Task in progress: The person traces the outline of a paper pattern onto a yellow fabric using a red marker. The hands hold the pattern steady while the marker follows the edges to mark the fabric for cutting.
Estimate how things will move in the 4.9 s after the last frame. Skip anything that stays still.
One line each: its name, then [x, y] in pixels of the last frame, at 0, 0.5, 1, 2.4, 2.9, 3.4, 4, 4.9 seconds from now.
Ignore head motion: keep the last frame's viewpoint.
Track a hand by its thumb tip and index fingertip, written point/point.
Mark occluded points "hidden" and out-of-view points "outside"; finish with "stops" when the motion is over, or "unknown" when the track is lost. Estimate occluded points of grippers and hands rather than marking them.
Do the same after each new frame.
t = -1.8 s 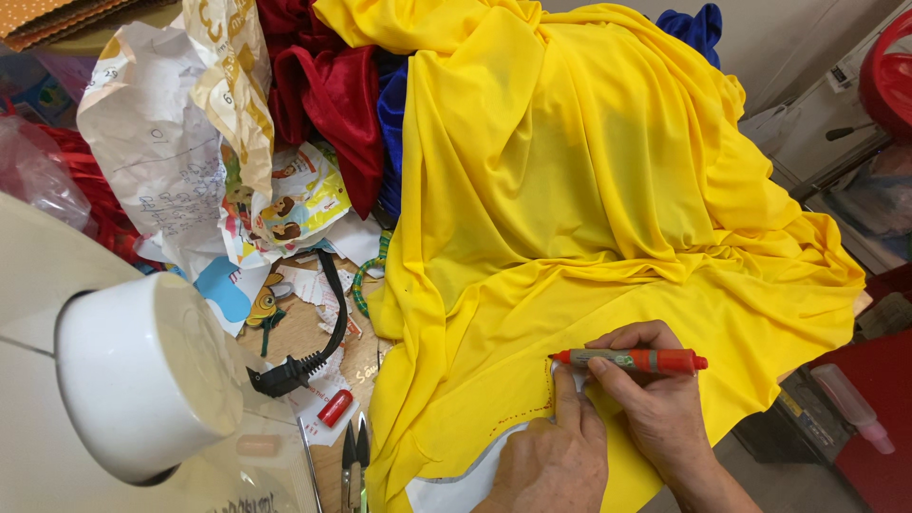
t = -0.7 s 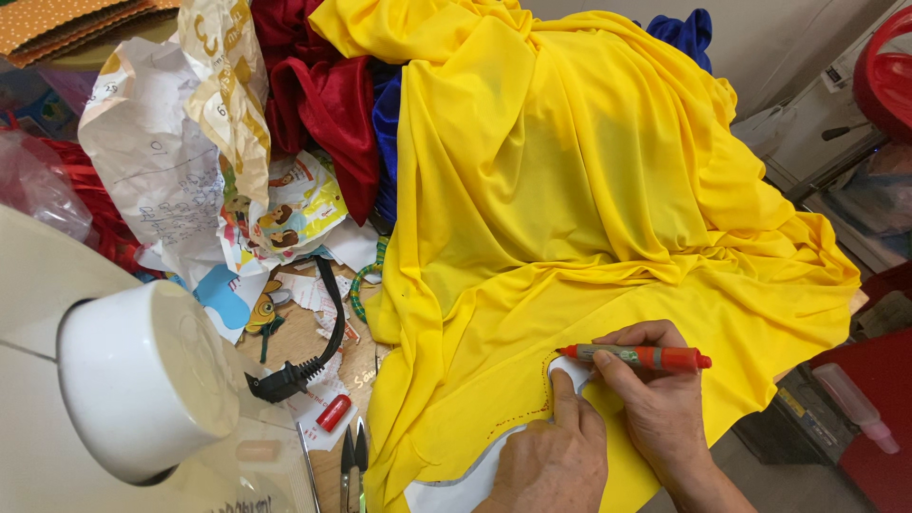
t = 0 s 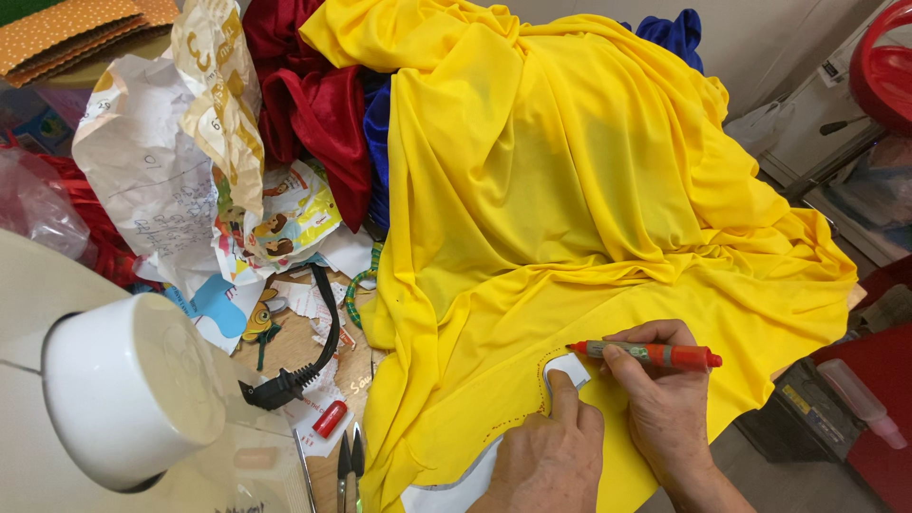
red marker: [644, 353] [646, 354] [655, 355] [674, 356] [672, 356] [677, 357] [671, 383] [671, 389]
left hand: [576, 453]/[572, 405] [575, 454]/[578, 397] [575, 452]/[578, 388] [574, 461]/[576, 390] [574, 460]/[575, 389] [572, 461]/[577, 390] [546, 468]/[572, 407] [559, 443]/[569, 412]
right hand: [611, 346]/[631, 343] [613, 345]/[633, 342] [623, 345]/[640, 344] [640, 349]/[661, 349] [638, 353]/[660, 347] [642, 353]/[661, 348] [637, 388]/[656, 377] [639, 396]/[653, 386]

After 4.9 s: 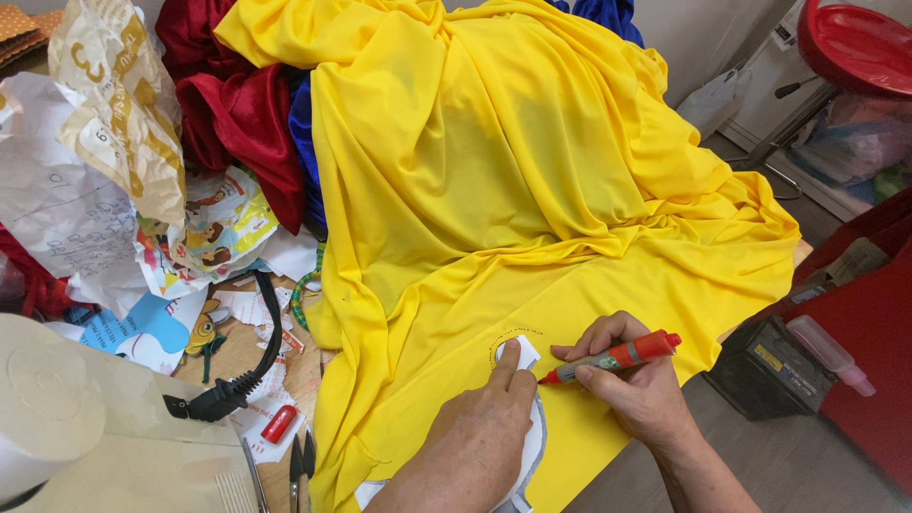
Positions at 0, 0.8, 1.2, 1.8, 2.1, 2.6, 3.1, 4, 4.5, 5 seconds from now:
left hand: [510, 423]/[520, 392] [501, 427]/[522, 394] [498, 427]/[520, 396] [493, 431]/[518, 402] [493, 433]/[517, 403] [494, 431]/[518, 402] [493, 433]/[518, 397] stops
right hand: [580, 369]/[594, 358] [580, 370]/[595, 359] [577, 370]/[592, 359] [573, 370]/[590, 358] [576, 368]/[592, 356] [574, 370]/[589, 359] [574, 369]/[590, 357] [574, 362]/[594, 348] [578, 354]/[597, 345] [586, 348]/[603, 342]

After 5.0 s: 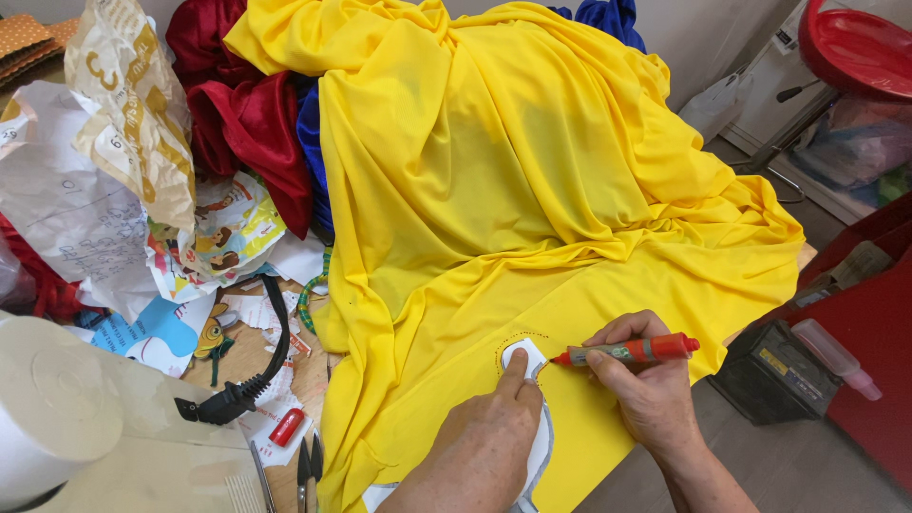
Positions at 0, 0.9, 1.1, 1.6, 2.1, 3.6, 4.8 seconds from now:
red marker: [624, 352] [627, 348] [628, 346] [621, 344] [626, 348] [628, 349] [614, 383]
right hand: [590, 351]/[608, 345] [592, 345]/[611, 339] [593, 345]/[612, 337] [588, 344]/[609, 335] [591, 346]/[611, 337] [593, 349]/[613, 340] [580, 386]/[601, 375]

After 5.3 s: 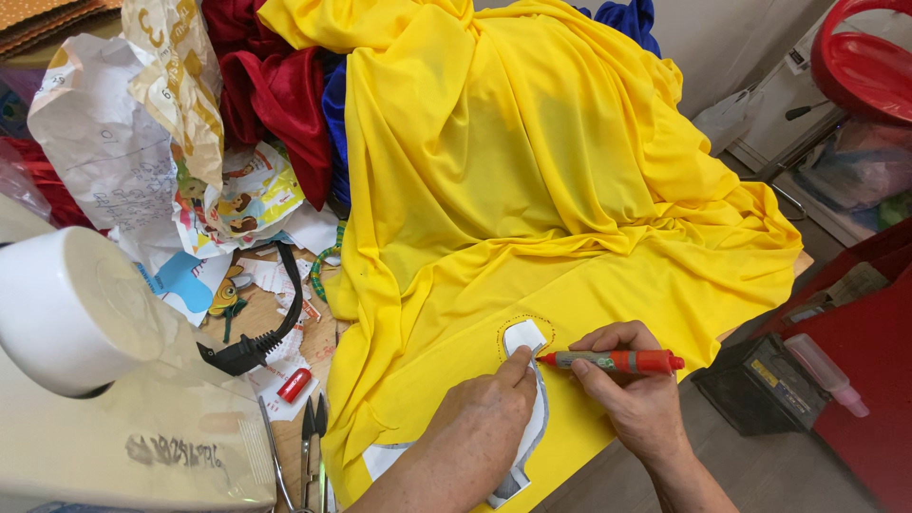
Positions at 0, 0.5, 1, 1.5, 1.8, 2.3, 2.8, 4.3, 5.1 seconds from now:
red marker: [610, 361] [612, 363] [613, 363] [614, 365] [617, 367] [619, 371] [623, 374] [613, 464] [615, 462]
left hand: [491, 418]/[528, 369] [502, 418]/[526, 389] [498, 427]/[526, 390] [502, 423]/[527, 385] [503, 418]/[525, 385] [501, 421]/[525, 387] [498, 425]/[524, 390] [511, 489]/[528, 387] [512, 490]/[530, 389]
right hand: [577, 361]/[596, 351] [580, 363]/[601, 353] [579, 363]/[599, 354] [580, 366]/[601, 356] [581, 366]/[603, 360] [585, 372]/[604, 365] [592, 379]/[606, 373] [577, 476]/[594, 458] [581, 476]/[597, 459]

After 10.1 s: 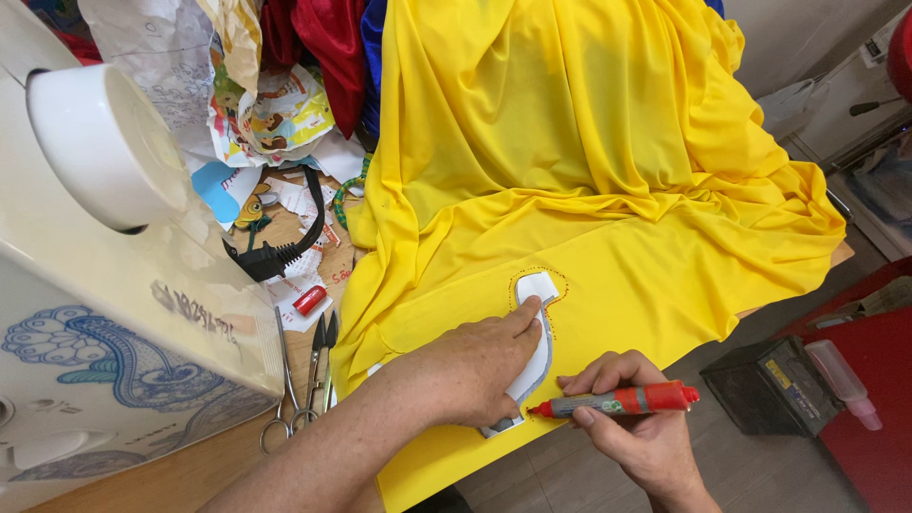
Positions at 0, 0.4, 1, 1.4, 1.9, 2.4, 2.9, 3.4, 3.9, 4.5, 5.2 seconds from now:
red marker: [613, 402] [611, 403] [611, 406] [613, 404] [612, 404] [611, 401] [615, 400] [625, 395] [627, 390] [635, 381] [633, 369]
right hand: [579, 411]/[598, 395] [575, 410]/[595, 396] [574, 413]/[594, 400] [575, 411]/[596, 398] [575, 412]/[594, 397] [575, 407]/[595, 394] [579, 404]/[600, 393] [588, 398]/[610, 387] [588, 392]/[609, 381] [597, 382]/[620, 373] [595, 376]/[614, 366]

